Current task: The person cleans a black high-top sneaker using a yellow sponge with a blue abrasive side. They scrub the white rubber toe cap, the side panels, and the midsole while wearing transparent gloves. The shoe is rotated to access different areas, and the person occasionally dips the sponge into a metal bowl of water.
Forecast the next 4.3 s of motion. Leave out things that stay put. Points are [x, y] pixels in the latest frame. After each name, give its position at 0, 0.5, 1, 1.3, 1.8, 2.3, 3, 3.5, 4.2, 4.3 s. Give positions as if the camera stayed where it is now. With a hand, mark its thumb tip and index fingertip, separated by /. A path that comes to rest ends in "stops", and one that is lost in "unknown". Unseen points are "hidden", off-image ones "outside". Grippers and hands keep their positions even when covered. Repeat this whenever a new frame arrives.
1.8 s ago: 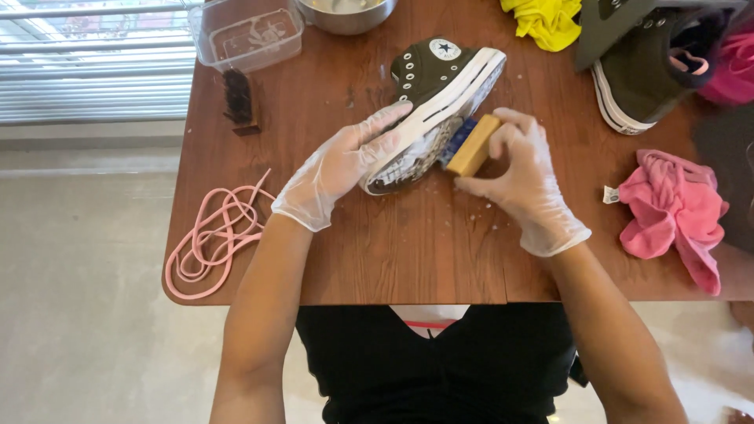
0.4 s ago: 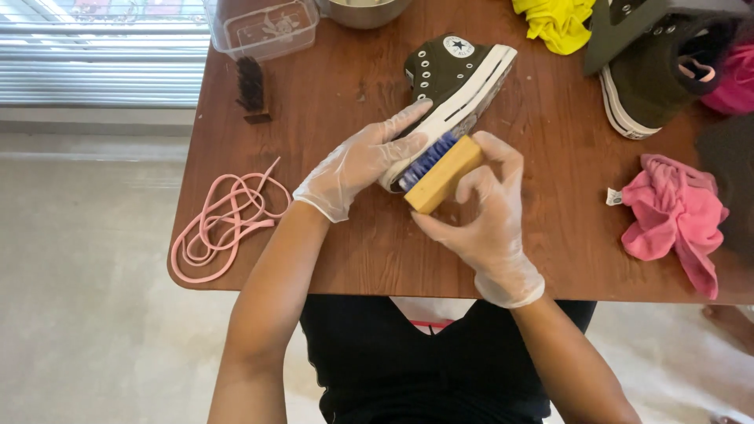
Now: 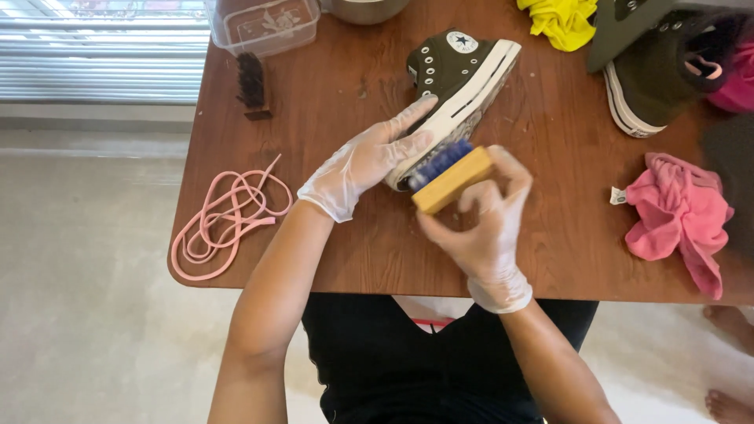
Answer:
wooden brush with blue bristles: [450, 178] [445, 189] [454, 184] [454, 181] [438, 192] [435, 187] [465, 164] [480, 153] [502, 127] [520, 114]
left hand: [441, 143]/[443, 101] [437, 138]/[440, 94] [437, 135]/[442, 96] [431, 131]/[438, 94] [437, 129]/[439, 91] [438, 130]/[441, 94] [433, 130]/[440, 96] [431, 131]/[439, 97] [436, 144]/[442, 101] [433, 142]/[441, 100]
right hand: [420, 209]/[471, 212] [415, 220]/[465, 219] [428, 218]/[475, 204] [429, 217]/[475, 202] [411, 228]/[459, 221] [407, 220]/[454, 224] [439, 195]/[479, 206] [448, 184]/[491, 193] [478, 155]/[531, 144] [486, 147]/[544, 140]

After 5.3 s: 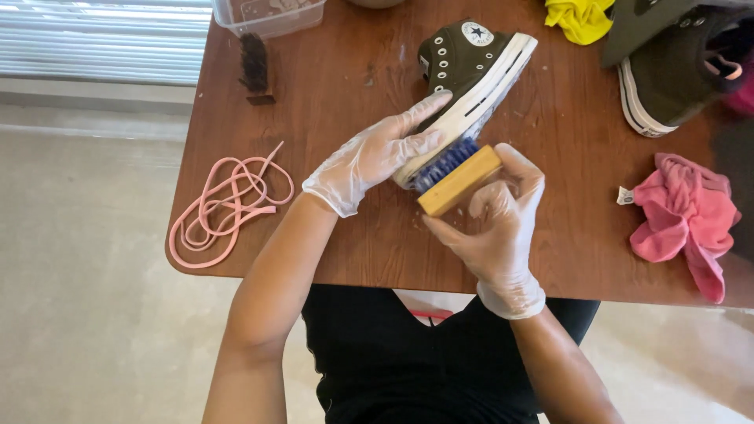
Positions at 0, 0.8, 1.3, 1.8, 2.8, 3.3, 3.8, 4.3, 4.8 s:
dark high-top sneaker: [464, 95] [465, 96] [464, 100] [467, 99] [467, 101] [465, 101] [457, 110] [460, 107] [463, 102]
wooden brush with blue bristles: [456, 178] [479, 166] [498, 147] [455, 191] [465, 186] [470, 178] [526, 111] [528, 117] [465, 164]
left hand: [438, 132]/[449, 94] [440, 133]/[448, 94] [441, 140]/[448, 95] [443, 135]/[451, 93] [436, 131]/[449, 95] [436, 130]/[446, 94] [414, 128]/[429, 90] [415, 150]/[430, 95] [441, 158]/[448, 101]
right hand: [425, 213]/[474, 222] [445, 193]/[493, 213] [462, 181]/[522, 187] [421, 219]/[472, 228] [436, 217]/[486, 218] [442, 215]/[491, 204] [489, 151]/[548, 140] [487, 150]/[557, 141] [421, 209]/[487, 193]

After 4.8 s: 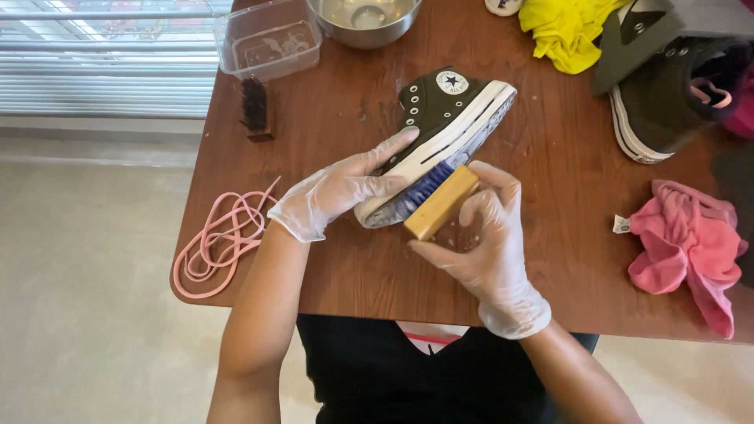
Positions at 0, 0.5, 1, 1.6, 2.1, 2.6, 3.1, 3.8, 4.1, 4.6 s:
wooden brush with blue bristles: [439, 200] [460, 194] [442, 208] [442, 213] [429, 219] [445, 204] [485, 171] [556, 123] [539, 124] [519, 132]
left hand: [416, 195]/[425, 140] [406, 180]/[427, 142] [404, 180]/[426, 140] [406, 179]/[426, 137] [406, 180]/[427, 139] [408, 179]/[428, 141] [405, 182]/[419, 141] [391, 176]/[408, 140] [393, 187]/[406, 140] [389, 180]/[401, 134]
right hand: [399, 244]/[461, 228] [428, 227]/[476, 234] [414, 239]/[461, 249] [412, 241]/[456, 258] [404, 257]/[453, 258] [417, 238]/[462, 246] [456, 203]/[516, 202] [520, 145]/[583, 147] [508, 151]/[569, 151] [481, 162]/[538, 158]

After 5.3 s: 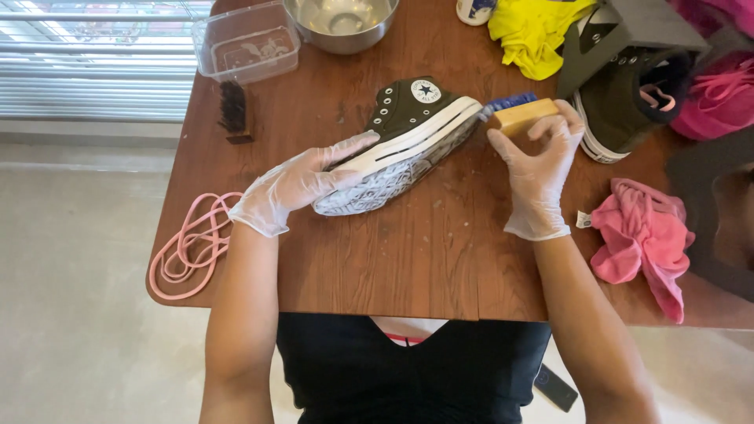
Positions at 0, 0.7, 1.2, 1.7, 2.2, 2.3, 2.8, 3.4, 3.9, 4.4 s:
dark high-top sneaker: [401, 146] [401, 143] [401, 145] [399, 143] [393, 143] [392, 140] [392, 142] [391, 144] stops
wooden brush with blue bristles: [521, 115] [504, 119] [506, 120] [476, 144] [475, 134] [450, 156] [444, 158] [440, 164] [405, 197] [490, 112]
left hand: [368, 176]/[379, 136] [366, 174]/[379, 134] [364, 177]/[377, 135] [360, 176]/[374, 133] [357, 177]/[370, 132] [358, 182]/[370, 134] [359, 182]/[371, 131] [356, 181]/[368, 132] stops
right hand: [491, 133]/[539, 142] [475, 148]/[524, 149] [476, 146]/[521, 148] [457, 182]/[489, 160] [452, 166]/[487, 148] [431, 194]/[462, 169] [422, 194]/[458, 173] [415, 202]/[454, 178] [395, 234]/[411, 193] [458, 142]/[513, 103]

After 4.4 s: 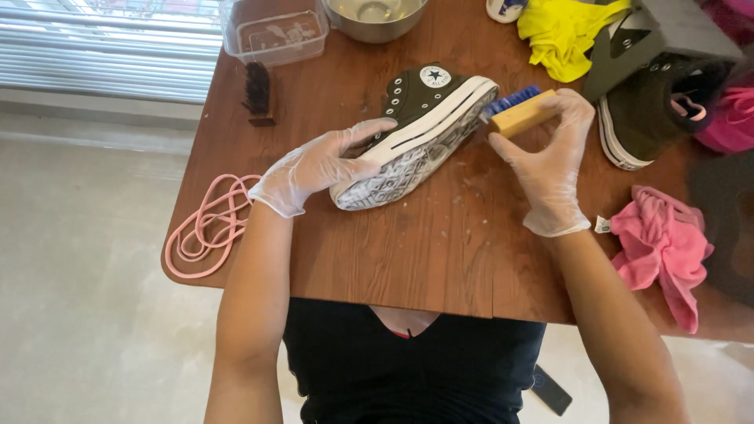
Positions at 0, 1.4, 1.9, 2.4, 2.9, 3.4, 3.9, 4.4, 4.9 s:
dark high-top sneaker: [415, 134] [425, 132] [426, 132] [425, 132] [423, 132] [425, 131] [426, 131] [425, 130] [433, 131]
wooden brush with blue bristles: [521, 112] [502, 121] [503, 121] [489, 133] [477, 138] [482, 134] [443, 167] [446, 162] [515, 120]
left hand: [378, 169]/[394, 123] [390, 191]/[403, 128] [390, 184]/[406, 128] [392, 191]/[403, 129] [392, 188]/[403, 127] [398, 201]/[406, 130] [401, 204]/[408, 129] [395, 193]/[405, 125] [380, 181]/[406, 124]
right hand: [485, 139]/[546, 104] [468, 160]/[544, 95] [482, 155]/[534, 94] [459, 171]/[520, 103] [454, 182]/[512, 106] [449, 172]/[519, 108] [416, 210]/[488, 128] [418, 206]/[487, 128] [486, 150]/[549, 99]

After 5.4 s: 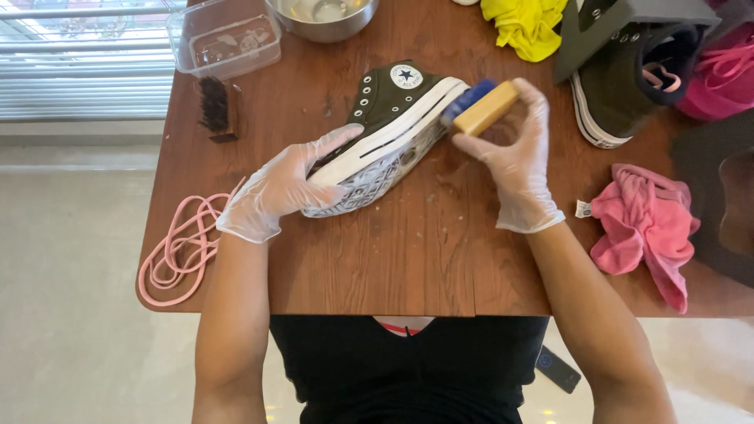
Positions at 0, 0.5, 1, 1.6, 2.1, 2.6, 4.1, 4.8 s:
wooden brush with blue bristles: [482, 106] [498, 94] [523, 80] [507, 95] [508, 92] [512, 96] [511, 93] [502, 94]
right hand: [454, 141]/[511, 85] [469, 120]/[535, 72] [490, 113]/[560, 57] [480, 127]/[546, 64] [477, 124]/[547, 63] [483, 115]/[544, 76] [483, 122]/[553, 66] [479, 127]/[540, 60]

